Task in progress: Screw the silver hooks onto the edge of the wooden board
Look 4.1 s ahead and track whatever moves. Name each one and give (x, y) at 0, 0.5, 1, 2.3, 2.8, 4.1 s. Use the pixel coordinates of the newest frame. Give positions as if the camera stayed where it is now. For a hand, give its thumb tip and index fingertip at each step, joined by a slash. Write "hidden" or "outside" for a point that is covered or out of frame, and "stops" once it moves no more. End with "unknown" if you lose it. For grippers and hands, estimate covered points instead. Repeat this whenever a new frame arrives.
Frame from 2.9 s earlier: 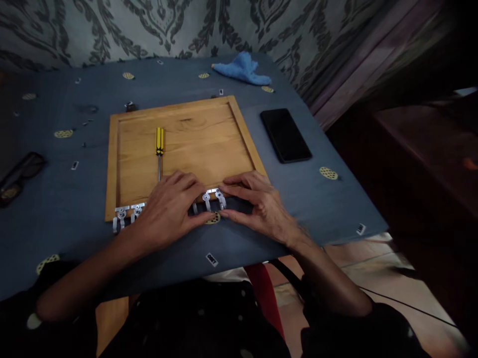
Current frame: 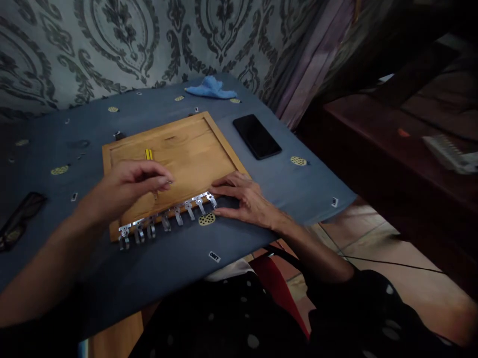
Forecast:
left hand: (170, 182)/(170, 184) (211, 193)/(210, 197) (212, 192)/(211, 192) (215, 192)/(210, 194) (215, 192)/(211, 193) (216, 208)/(208, 196)

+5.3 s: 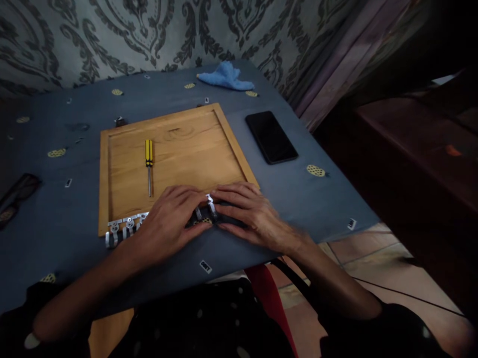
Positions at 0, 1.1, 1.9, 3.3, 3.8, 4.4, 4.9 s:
left hand: (210, 220)/(210, 201) (209, 219)/(213, 204) (208, 219)/(214, 200) (207, 218)/(215, 201) (200, 210)/(204, 193) (139, 172)/(159, 172) unknown

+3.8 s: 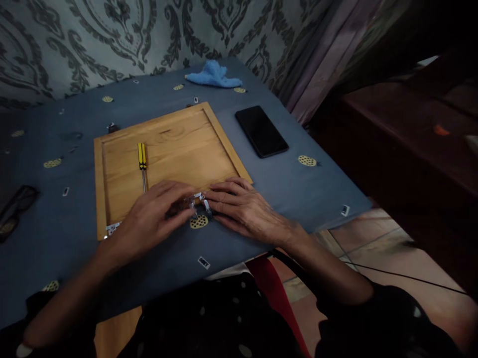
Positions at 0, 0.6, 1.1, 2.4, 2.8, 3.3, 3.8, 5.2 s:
yellow and black screwdriver: (143, 165) (143, 165) hidden (179, 184) (184, 183) (191, 184) (196, 184) (190, 180)
left hand: (193, 208)/(197, 191) (133, 175)/(153, 174) unknown

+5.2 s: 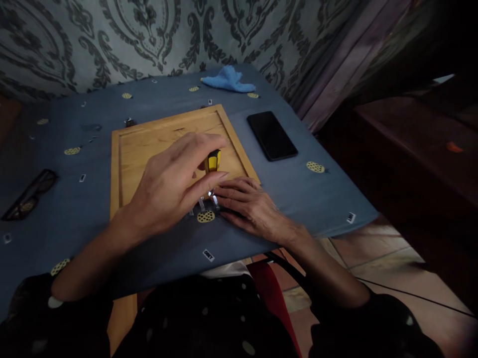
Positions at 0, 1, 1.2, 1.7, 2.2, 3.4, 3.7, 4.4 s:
left hand: (219, 170)/(227, 148) (223, 173)/(234, 155) (216, 169)/(233, 151) (214, 167)/(230, 149) (215, 165)/(226, 152) (216, 168)/(234, 151) (222, 169)/(231, 158) (208, 158)/(227, 135)

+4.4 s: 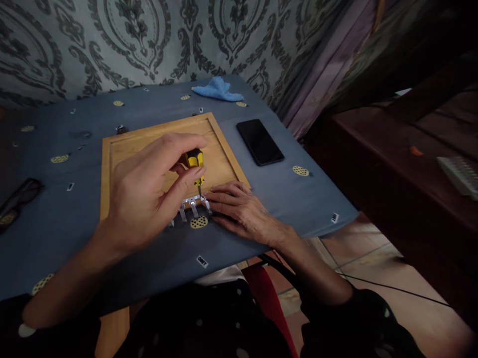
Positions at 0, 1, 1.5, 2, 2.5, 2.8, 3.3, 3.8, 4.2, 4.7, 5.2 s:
yellow and black screwdriver: (197, 168) (201, 172) (200, 173) (201, 172) (203, 174) (207, 176) (208, 177) (208, 178) (209, 180) (208, 177) (206, 175)
left hand: (198, 166)/(214, 144) (201, 171)/(218, 160) (200, 168)/(219, 151) (200, 169)/(218, 152) (202, 172)/(221, 154) (203, 174)/(222, 160) (201, 176)/(222, 162) (202, 176)/(224, 162) (205, 176)/(232, 168) (207, 177)/(226, 164) (203, 172)/(222, 162)
right hand: (212, 218)/(197, 205) (210, 217)/(201, 214) stops

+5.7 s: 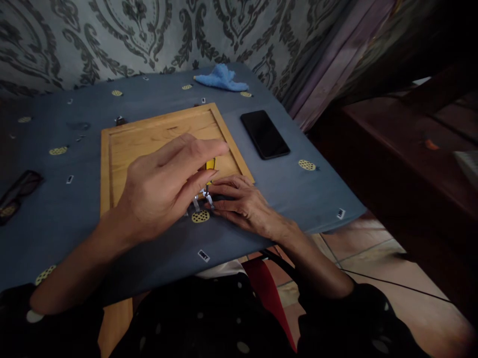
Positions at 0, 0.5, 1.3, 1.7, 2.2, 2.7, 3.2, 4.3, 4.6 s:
left hand: (210, 166)/(233, 156) (212, 170)/(225, 158) (214, 167)/(228, 153) (210, 166)/(225, 149) (207, 165)/(226, 146) (209, 166)/(227, 147) (210, 166)/(231, 147) (210, 167)/(227, 147) (206, 167)/(222, 146)

